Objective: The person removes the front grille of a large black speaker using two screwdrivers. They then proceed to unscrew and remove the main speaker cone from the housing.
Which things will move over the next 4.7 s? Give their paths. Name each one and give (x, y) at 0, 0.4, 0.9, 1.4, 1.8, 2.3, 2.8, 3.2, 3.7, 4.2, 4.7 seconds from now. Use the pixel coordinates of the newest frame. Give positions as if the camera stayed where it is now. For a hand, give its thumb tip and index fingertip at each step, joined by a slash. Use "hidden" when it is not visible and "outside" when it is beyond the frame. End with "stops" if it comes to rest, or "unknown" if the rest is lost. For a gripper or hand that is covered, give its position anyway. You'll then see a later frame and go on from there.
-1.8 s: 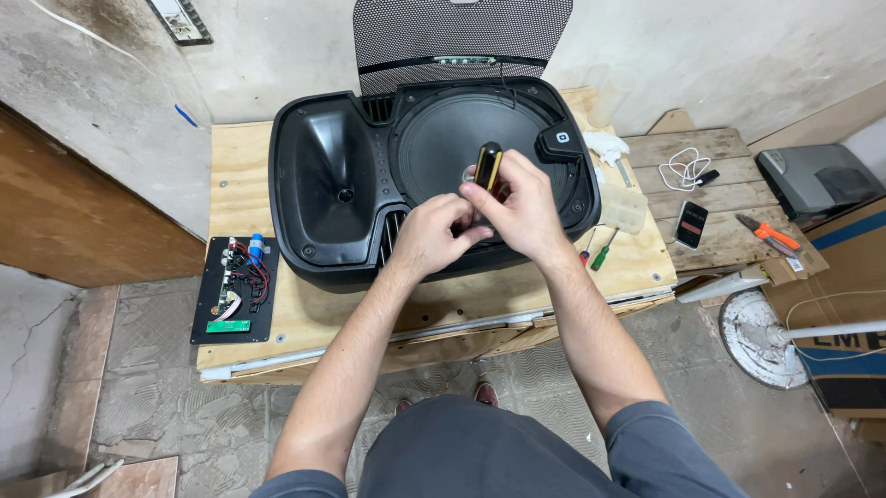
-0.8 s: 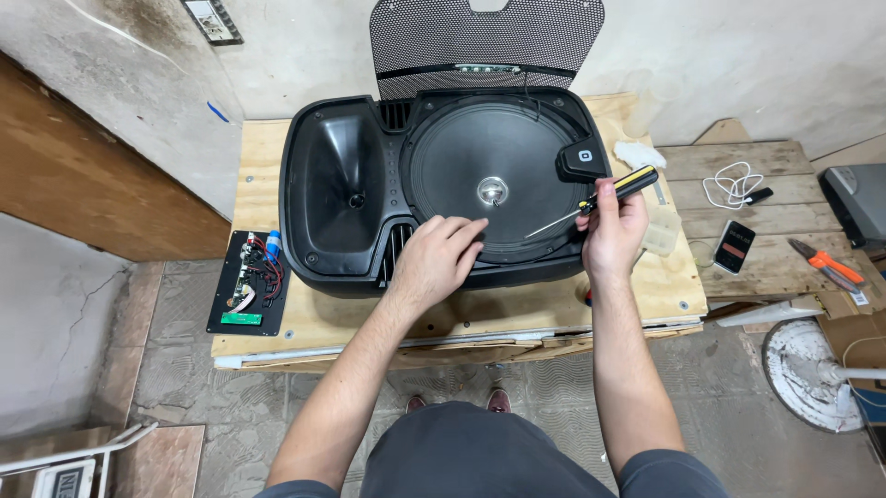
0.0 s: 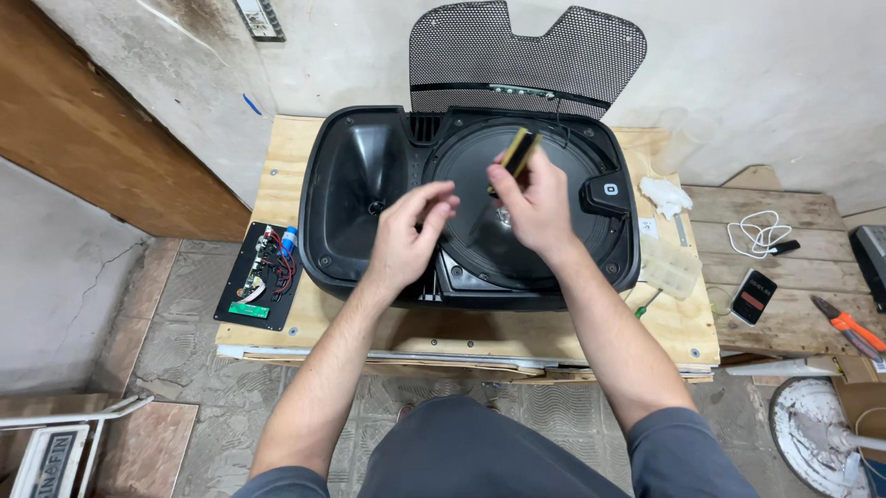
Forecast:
black and yellow screwdriver: (512, 162) (444, 158) (434, 165) (433, 174) (440, 168) (440, 169) (442, 179) (438, 175) (434, 170) (427, 163) (434, 158)
left hand: (446, 206)/(456, 186) (440, 144)/(443, 113) (431, 143)/(436, 120) (470, 137)/(461, 157) (434, 110)/(442, 151) (470, 137)/(458, 165) (459, 134)/(464, 155) (466, 127)/(465, 165) (441, 145)/(455, 136) (448, 159)/(430, 133) (453, 155)/(440, 129)
right hand: (496, 164)/(500, 158) (426, 170)/(438, 162) (428, 204)/(438, 201) (418, 217)/(432, 214) (427, 221)/(437, 210) (422, 219)/(432, 211) (429, 208)/(437, 207) (440, 212)/(446, 212) (428, 210)/(432, 214) (428, 212)/(428, 213) (425, 211)/(425, 202)

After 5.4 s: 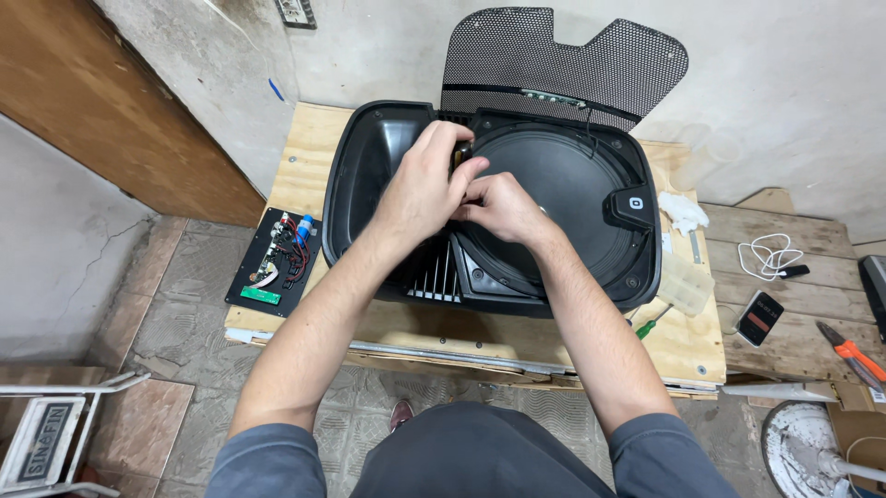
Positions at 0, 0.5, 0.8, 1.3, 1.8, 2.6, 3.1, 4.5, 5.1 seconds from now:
black and yellow screwdriver: (461, 160) (472, 157) (478, 169) (473, 172) (472, 170) (470, 169) (475, 164) (467, 163) (480, 167)
left hand: (480, 153)/(469, 128) (488, 166)/(465, 134) (492, 174)/(490, 147) (481, 171)/(488, 139) (481, 162)/(489, 137) (487, 164)/(486, 140) (485, 168)/(489, 137) (494, 161)/(470, 141) (484, 167)/(492, 134)

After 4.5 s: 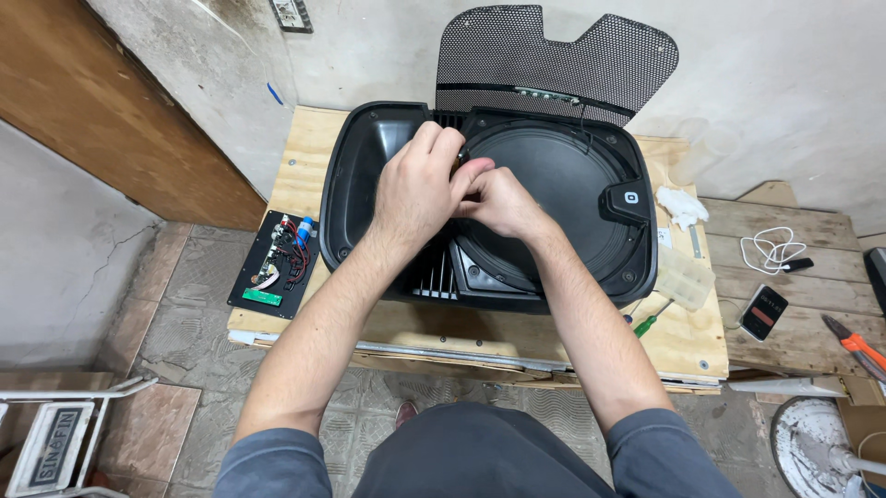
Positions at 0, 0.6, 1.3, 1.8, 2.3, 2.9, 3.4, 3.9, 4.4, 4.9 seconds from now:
left hand: (485, 160)/(461, 142) (475, 166)/(481, 133) (489, 160)/(467, 142) (482, 164)/(478, 137) (476, 156)/(453, 134) (489, 164)/(468, 131) (490, 163)/(460, 137) (486, 161)/(463, 137) (489, 156)/(467, 131) (492, 167)/(472, 140)

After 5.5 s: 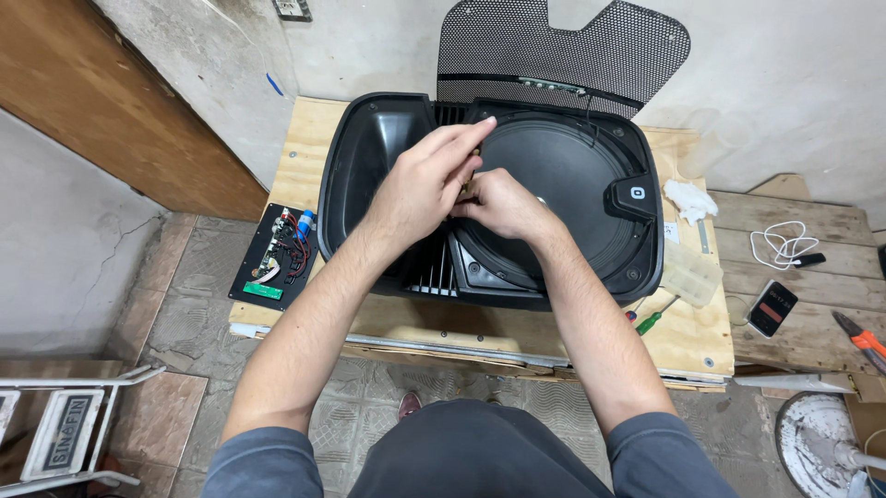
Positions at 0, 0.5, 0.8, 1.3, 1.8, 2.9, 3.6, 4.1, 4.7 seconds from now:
black and yellow screwdriver: (471, 173) (461, 160) (467, 168) (461, 168) (465, 171) (581, 162) (694, 183) (694, 184) (667, 202)
left hand: (478, 154)/(487, 118) (481, 161)/(480, 122) (475, 163)/(485, 121) (475, 169)/(480, 124) (481, 174)/(481, 127) (596, 179)/(595, 116) (661, 221)/(673, 217) (658, 222)/(665, 219) (655, 228)/(654, 225)
right hand: (449, 214)/(447, 210) (453, 213)/(450, 208) (454, 212)/(450, 209) (457, 218)/(457, 211) (458, 218)/(463, 215) (604, 156)/(602, 131) (704, 166)/(724, 152) (702, 169)/(722, 153) (680, 144)/(668, 169)

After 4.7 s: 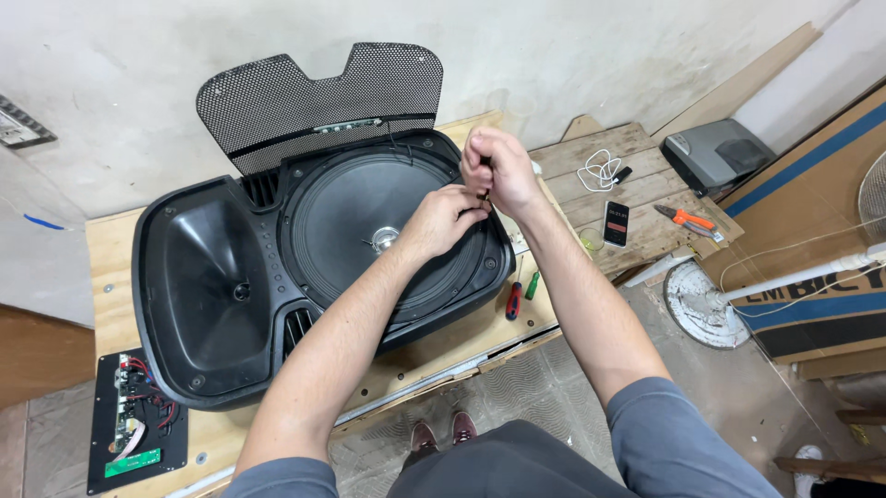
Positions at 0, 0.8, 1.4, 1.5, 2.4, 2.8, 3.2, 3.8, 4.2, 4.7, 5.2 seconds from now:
black and yellow screwdriver: (485, 188) (490, 179) (491, 171) (492, 166) (500, 189) (506, 160) (500, 192) (494, 181) (490, 172) (498, 174) (497, 196)
right hand: (468, 138)/(470, 163) (484, 154)/(475, 136) (491, 131)/(474, 140) (497, 133)/(482, 138) (493, 148)/(486, 159) (496, 140)/(501, 131) (505, 142)/(495, 154) (481, 113)/(474, 123) (467, 129)/(462, 124) (504, 146)/(497, 132) (500, 149)/(493, 167)

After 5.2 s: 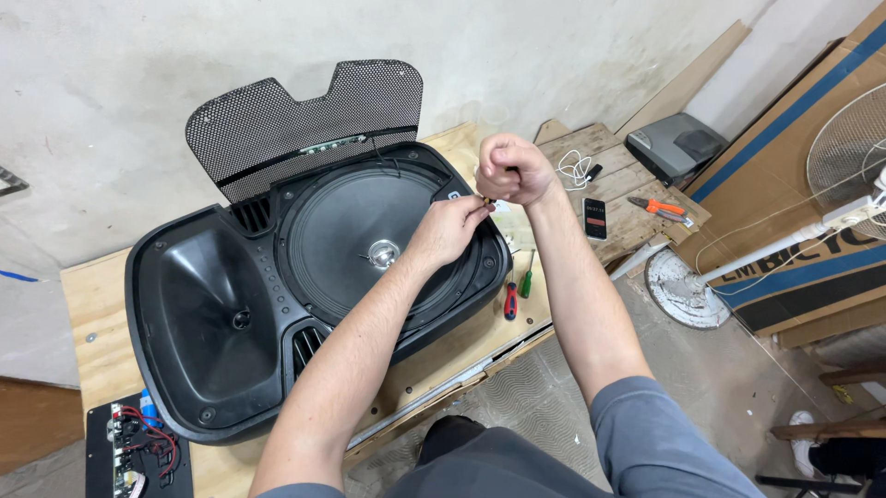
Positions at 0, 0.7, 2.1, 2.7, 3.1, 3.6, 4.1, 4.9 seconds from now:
black and yellow screwdriver: (490, 196) (492, 178) (488, 178) (491, 179) (491, 178) (489, 178) stops
right hand: (490, 151)/(485, 169) (499, 177)/(491, 164) (477, 164)/(513, 161) (492, 166)/(500, 163) (475, 159)/(508, 156) (476, 159)/(509, 162) (471, 164)/(493, 149) (498, 173)/(483, 176)

